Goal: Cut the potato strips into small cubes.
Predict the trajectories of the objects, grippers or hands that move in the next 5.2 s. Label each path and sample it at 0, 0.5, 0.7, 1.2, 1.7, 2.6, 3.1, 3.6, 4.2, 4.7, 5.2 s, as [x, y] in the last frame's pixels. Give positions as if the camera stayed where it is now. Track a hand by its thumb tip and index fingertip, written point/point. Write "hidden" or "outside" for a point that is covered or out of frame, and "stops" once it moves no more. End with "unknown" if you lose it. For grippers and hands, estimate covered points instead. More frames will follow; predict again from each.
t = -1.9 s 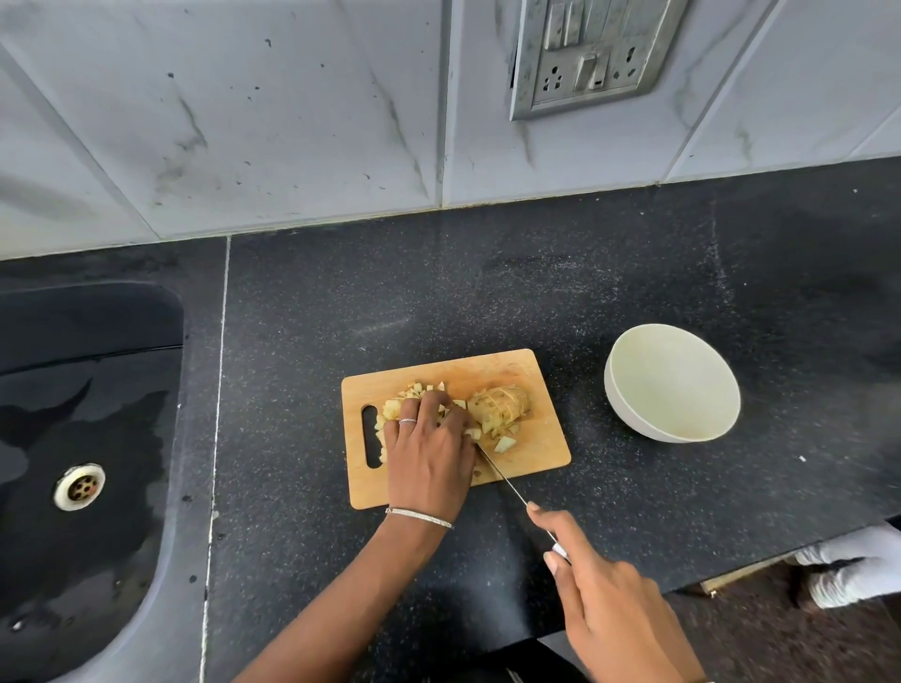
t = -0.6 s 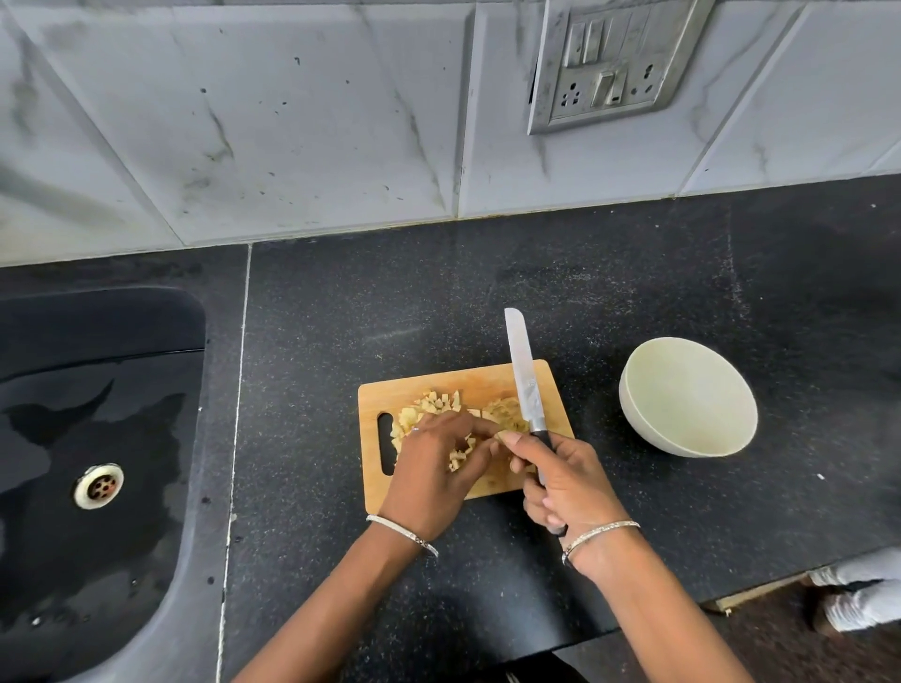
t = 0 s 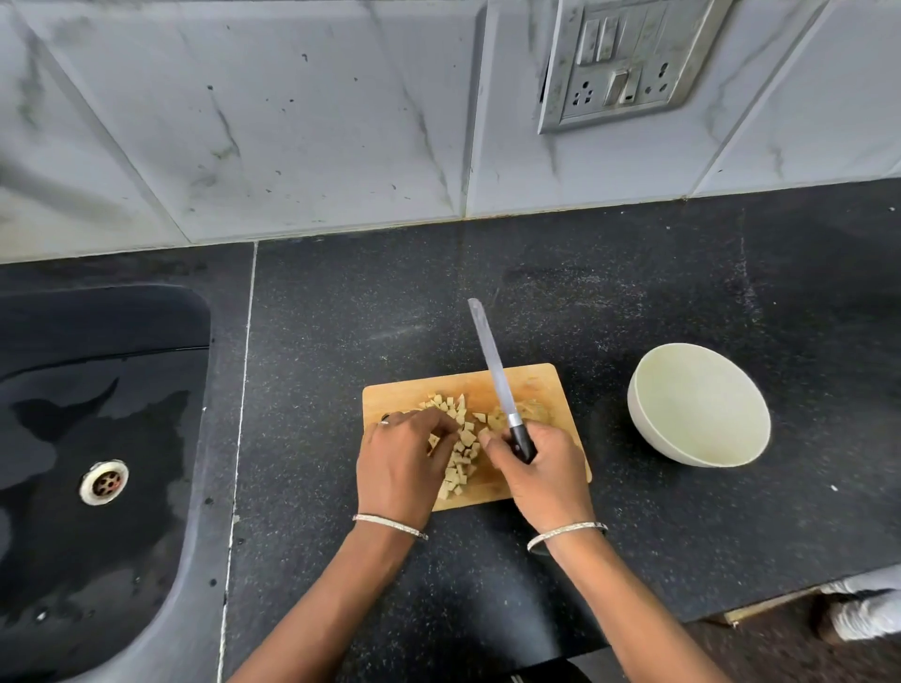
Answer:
kitchen knife with black handle: [504, 390] [526, 406] [515, 459] [510, 465] [508, 470] [568, 468] [580, 471] [574, 478] [543, 483] [539, 486] [531, 482]
pile of diced potato: [449, 442] [475, 424] stops
left hand: [454, 435]/[455, 430] [481, 413]/[482, 397] [477, 411]/[476, 401] [469, 410]/[470, 413] [468, 419]/[466, 423] [473, 417]/[465, 414] [512, 434]/[503, 412] [504, 435]/[492, 419] [495, 442]/[483, 428] [483, 434]/[477, 427] [484, 436]/[477, 428]
right hand: [482, 432]/[495, 455] [540, 431]/[527, 468] [531, 492]/[527, 520] [522, 492]/[521, 507] [515, 494]/[521, 489] [592, 518]/[584, 540] [605, 523]/[596, 545] [599, 529]/[588, 549] [564, 515]/[567, 544] [554, 519]/[562, 538] [546, 516]/[551, 538]

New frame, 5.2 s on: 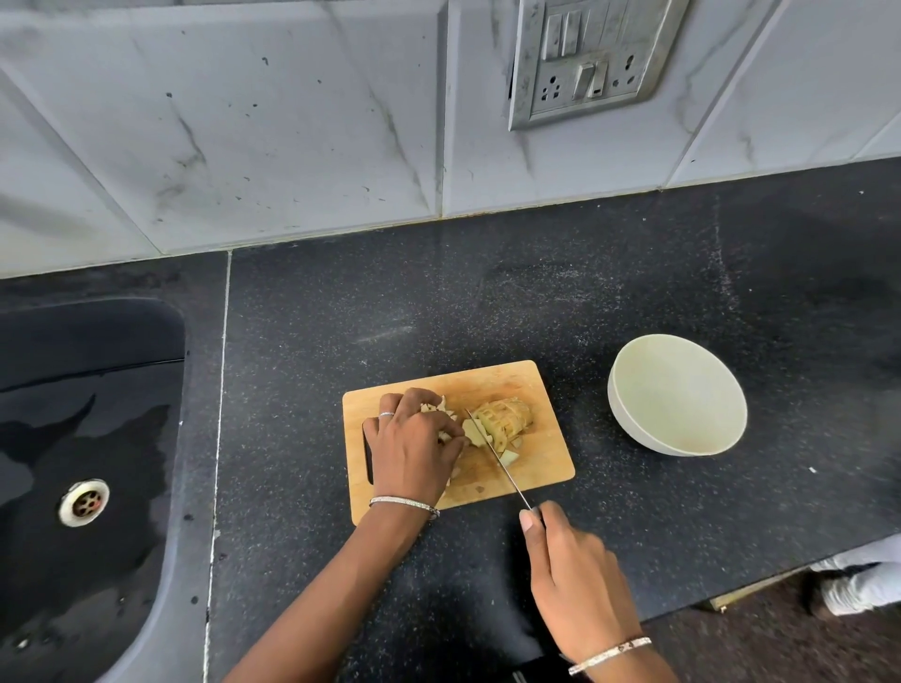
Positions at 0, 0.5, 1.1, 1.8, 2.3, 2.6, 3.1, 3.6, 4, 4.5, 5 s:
left hand: [466, 436]/[459, 429] [484, 438]/[465, 410] [466, 434]/[460, 416] [460, 430]/[455, 423] [477, 436]/[466, 412] [475, 437]/[465, 412] [474, 440]/[461, 411] [470, 434]/[458, 420] [467, 433]/[456, 418] [469, 435]/[459, 414] [478, 436]/[465, 424]
right hand: [528, 515]/[534, 536] [533, 514]/[538, 535] [542, 515]/[547, 534] [538, 514]/[542, 536] [526, 508]/[530, 528] [513, 497]/[520, 517] [539, 525]/[549, 560] [516, 508]/[520, 532] [504, 501]/[511, 513] [545, 518]/[547, 535] [536, 506]/[544, 512]

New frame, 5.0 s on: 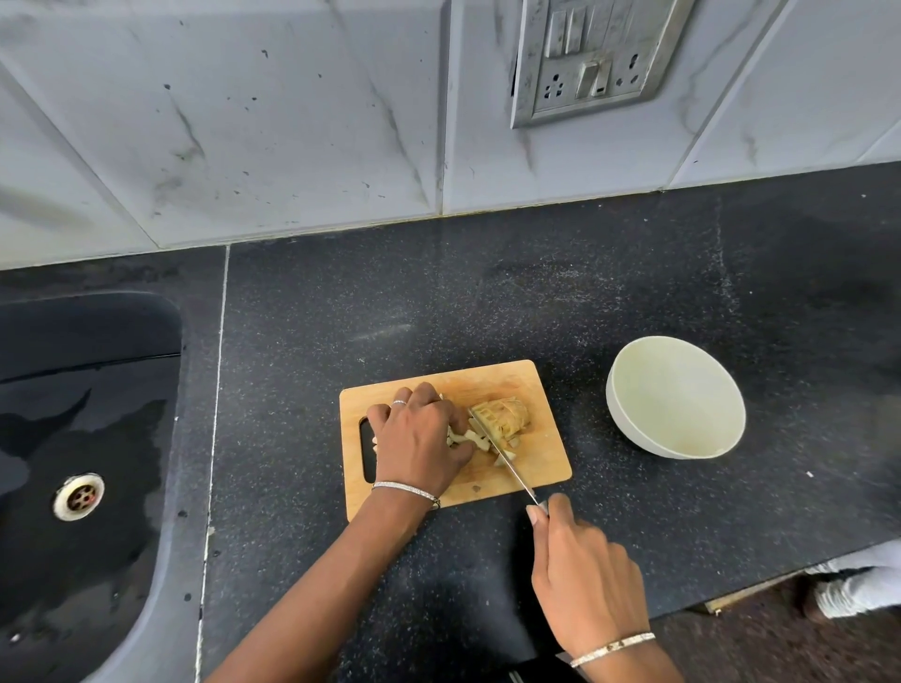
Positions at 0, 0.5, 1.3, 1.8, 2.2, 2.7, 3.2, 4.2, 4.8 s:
kitchen knife with black handle: [521, 480] [516, 473] [531, 465] [551, 480] [549, 480] [513, 486] [505, 487] [494, 469] [556, 481]
pile of diced potato: hidden hidden [437, 435] [421, 434] [436, 433] [435, 442] [419, 443] [414, 442] [427, 442]
left hand: [475, 436]/[463, 424] [468, 435]/[458, 422] [493, 445]/[474, 416] [484, 452]/[476, 452] [464, 461]/[455, 452] [464, 465]/[445, 425] [439, 470]/[415, 406] [436, 449]/[432, 408] [512, 442]/[487, 395]
right hand: [532, 507]/[540, 513] [533, 498]/[546, 528] [557, 499]/[555, 528] [577, 519]/[566, 541] [571, 520]/[562, 541] [529, 514]/[529, 530] [516, 514]/[520, 534] [503, 507]/[499, 522] [568, 529]/[553, 546]

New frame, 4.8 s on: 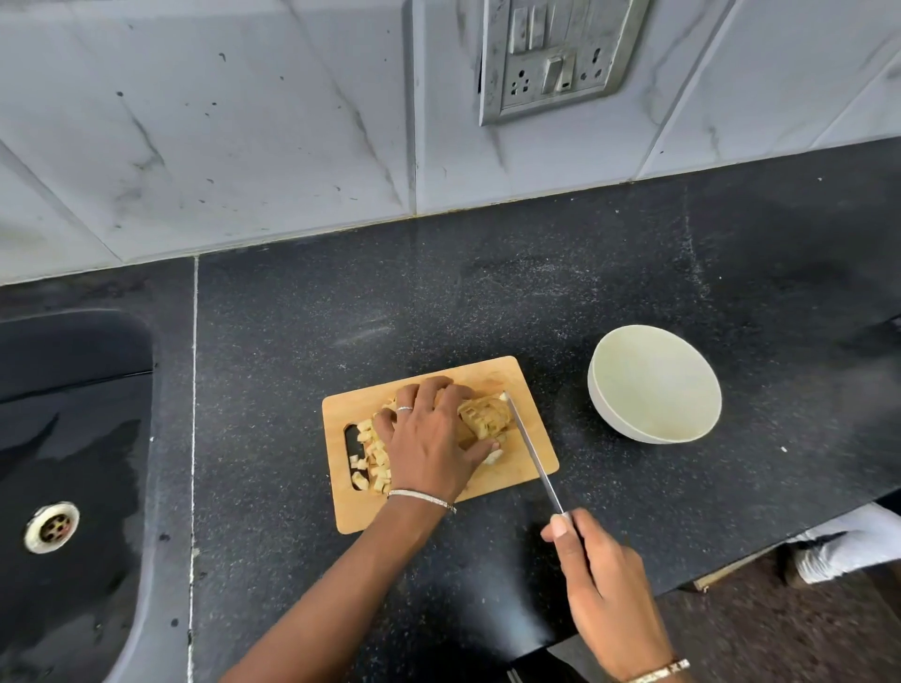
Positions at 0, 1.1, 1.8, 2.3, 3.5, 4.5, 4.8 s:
kitchen knife with black handle: [543, 475] [498, 483] [514, 485] [553, 466] [506, 481] [499, 474] [505, 470]
potato slice: hidden hidden hidden [469, 419] [454, 431] stops
left hand: [498, 439]/[471, 394] [426, 409]/[426, 407] [407, 439]/[419, 419] [495, 433]/[472, 401] [470, 440]/[443, 415] [459, 444]/[441, 419] [459, 445]/[437, 420]
right hand: [558, 521]/[544, 539] [520, 523]/[526, 541] [532, 520]/[538, 542] [566, 505]/[556, 521] [524, 504]/[538, 535] [516, 500]/[523, 529] [521, 497]/[518, 526]

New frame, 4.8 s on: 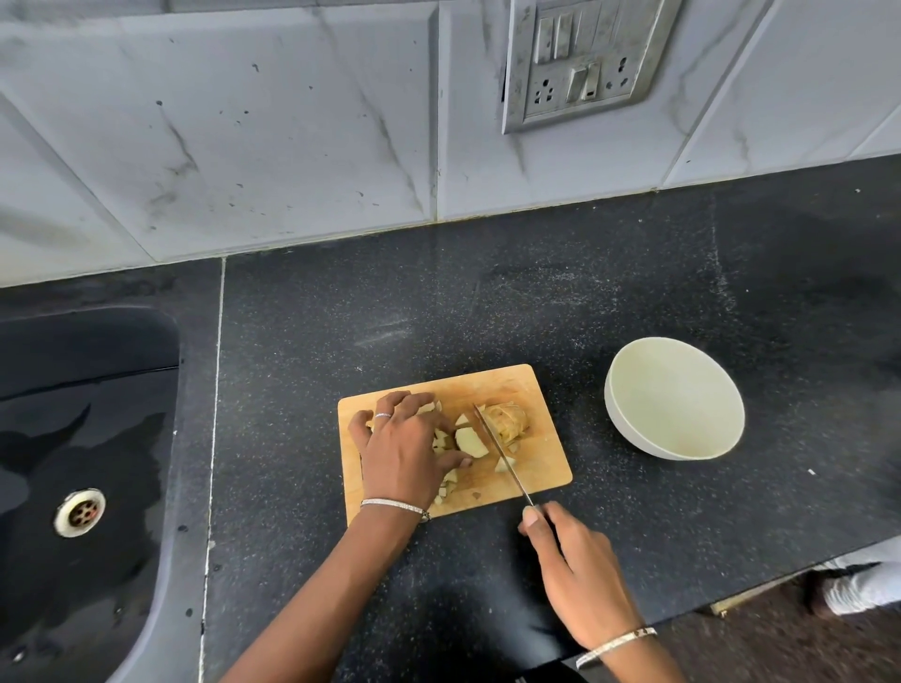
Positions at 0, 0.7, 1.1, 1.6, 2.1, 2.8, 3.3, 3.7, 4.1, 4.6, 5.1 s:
kitchen knife with black handle: [517, 479] [517, 475] [513, 482] [509, 480] [512, 474] [507, 480] [503, 477] [502, 474] [501, 468] [496, 473] [505, 494]
right hand: [531, 508]/[528, 537] [530, 507]/[531, 535] [526, 514]/[529, 542] [526, 511]/[524, 535] [532, 505]/[532, 533] [528, 508]/[529, 534] [514, 503]/[525, 534] [518, 498]/[522, 535] [519, 491]/[518, 526] [506, 499]/[506, 516] [513, 519]/[518, 538]

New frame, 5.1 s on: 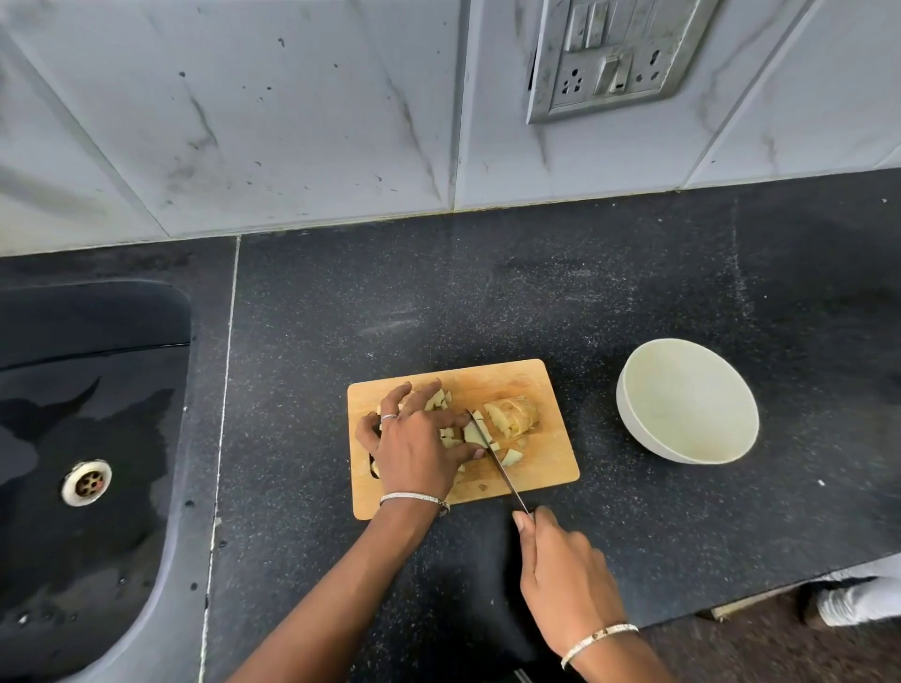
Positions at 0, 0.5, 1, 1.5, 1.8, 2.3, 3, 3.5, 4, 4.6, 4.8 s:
kitchen knife with black handle: [512, 487] [507, 481] [495, 477] [512, 475] [524, 477] [491, 480] [490, 490] [486, 478] [570, 452] [564, 452] [555, 456]
pile of diced potato: [434, 431] [434, 431] [434, 431] [434, 431] [434, 431] [439, 436] [436, 441] [435, 445] [402, 439] stops
potato slice: [479, 432] [477, 434] [478, 431] [476, 432] [480, 431] [463, 431] [456, 432] hidden hidden hidden hidden
left hand: [485, 446]/[466, 416] [481, 451]/[464, 420] [475, 446]/[465, 428] [463, 437]/[458, 418] [472, 438]/[467, 408] [450, 441]/[455, 399] [419, 421]/[409, 389] [430, 419]/[430, 396] [509, 414]/[492, 389] [517, 430]/[496, 405] [503, 432]/[486, 410]
right hand: [520, 513]/[523, 532] [521, 512]/[524, 541] [501, 501]/[509, 519] [527, 502]/[527, 544] [536, 504]/[544, 525] [493, 509]/[494, 539] [495, 516]/[492, 559] [496, 511]/[491, 537] [577, 485]/[556, 507] [569, 484]/[556, 513] [562, 492]/[547, 516]

